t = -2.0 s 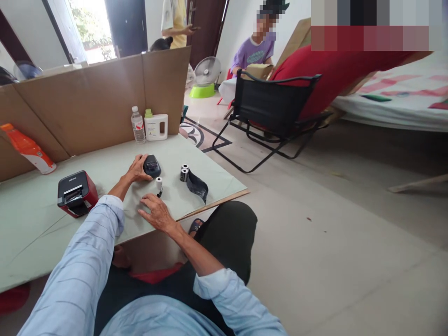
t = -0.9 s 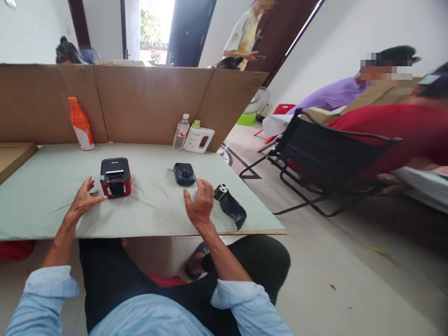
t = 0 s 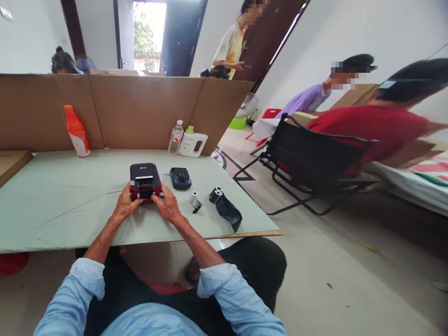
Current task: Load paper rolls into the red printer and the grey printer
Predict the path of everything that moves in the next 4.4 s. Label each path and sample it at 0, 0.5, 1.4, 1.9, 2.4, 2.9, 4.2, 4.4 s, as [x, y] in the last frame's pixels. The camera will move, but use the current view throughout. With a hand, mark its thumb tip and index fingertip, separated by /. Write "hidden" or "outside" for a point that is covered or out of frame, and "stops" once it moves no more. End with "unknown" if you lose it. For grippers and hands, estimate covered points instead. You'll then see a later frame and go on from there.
left hand: [141, 199]/[137, 183] [138, 197]/[135, 180] [137, 195]/[137, 184] [138, 195]/[137, 185] [139, 192]/[138, 184] [138, 179]/[138, 168] [139, 182]/[147, 184] [135, 182]/[147, 185]

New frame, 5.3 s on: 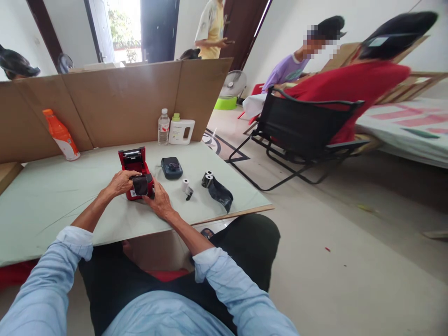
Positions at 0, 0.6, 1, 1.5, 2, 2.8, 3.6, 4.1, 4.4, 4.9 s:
red and black printer: [137, 178] [137, 167] stops
paper roll with long black strip: [140, 184] [138, 173] [130, 174] [167, 195] [246, 174] [224, 180] [216, 176] [216, 182] stops
paper roll with long black strip: [217, 189] [217, 189] [217, 189] [217, 189] [217, 189] [217, 189] [212, 187] [210, 182] [215, 179] [187, 207]
left hand: [133, 182]/[143, 177] [131, 171]/[135, 175] [136, 188]/[135, 186] [149, 200]/[150, 202] [216, 157]/[222, 158] [205, 177]/[220, 170] [195, 176]/[210, 169] [195, 172]/[206, 164] [198, 172]/[199, 174] [173, 214]/[175, 217]
right hand: [144, 196]/[150, 176] [143, 181]/[146, 163] [130, 170]/[131, 175] [165, 188]/[168, 187] [249, 181]/[243, 185] [229, 188]/[226, 183] [213, 194]/[212, 184] [214, 191]/[215, 182] [233, 186]/[231, 179] [181, 208]/[184, 216]

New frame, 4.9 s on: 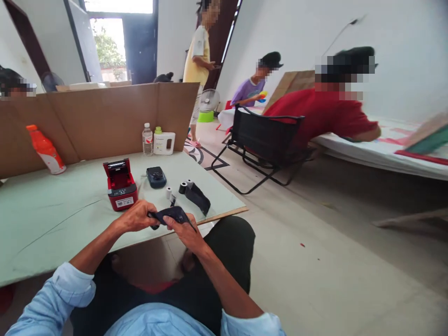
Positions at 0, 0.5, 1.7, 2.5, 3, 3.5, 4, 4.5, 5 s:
paper roll with long black strip: [170, 216] [132, 193] [128, 185] [126, 197] stops
left hand: [157, 223]/[159, 226] [122, 198]/[128, 197] [119, 190]/[123, 191] [110, 182]/[107, 166] [114, 202]/[113, 183] [122, 205]/[116, 187] [116, 208]/[113, 188] stops
right hand: [163, 216]/[167, 224] [130, 197]/[132, 202] [128, 184]/[123, 185] [130, 204]/[121, 199] [131, 205]/[121, 199] [128, 202]/[134, 181] [131, 206]/[135, 183] [129, 204]/[130, 183] [128, 205]/[130, 185]

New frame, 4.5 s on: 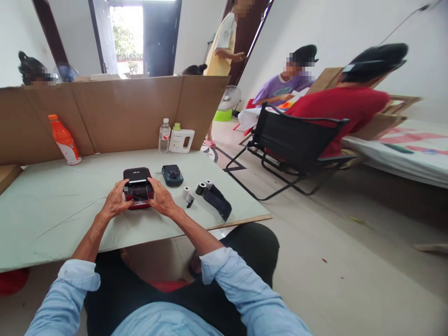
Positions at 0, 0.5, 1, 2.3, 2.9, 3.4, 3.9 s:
left hand: [132, 201]/[129, 180] [131, 200]/[130, 180] [133, 200]/[130, 181] [137, 198]/[134, 182] [137, 197]/[134, 184] [139, 198]/[135, 187] [138, 199]/[136, 189]
right hand: [143, 199]/[146, 177] [143, 199]/[146, 179] [143, 199]/[146, 178] [141, 201]/[150, 180] [141, 202]/[149, 182] [144, 203]/[150, 184] [146, 201]/[154, 181]

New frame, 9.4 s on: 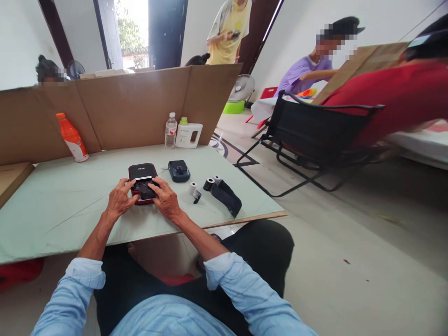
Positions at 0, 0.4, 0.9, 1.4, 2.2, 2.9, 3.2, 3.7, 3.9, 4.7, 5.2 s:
paper roll with long black strip: [143, 189] [144, 189] [143, 189] [143, 190] [145, 190] [146, 190] [145, 189] [144, 189] [145, 188] [144, 188] [141, 169]
left hand: [136, 195]/[136, 181] [136, 194]/[136, 181] [135, 194]/[135, 183] [135, 195]/[134, 185] [135, 195]/[134, 185] [136, 196]/[135, 186] [136, 194]/[134, 184] [135, 195]/[135, 186] [135, 194]/[135, 186] [135, 192]/[135, 184] [139, 175]/[139, 168]
right hand: [155, 195]/[146, 186] [155, 195]/[146, 186] [155, 195]/[145, 185] [155, 195]/[146, 186] [157, 195]/[147, 187] [158, 195]/[148, 187] [156, 194]/[147, 186] [157, 194]/[147, 186] [156, 194]/[146, 186] [154, 190]/[145, 186] [143, 162]/[146, 169]

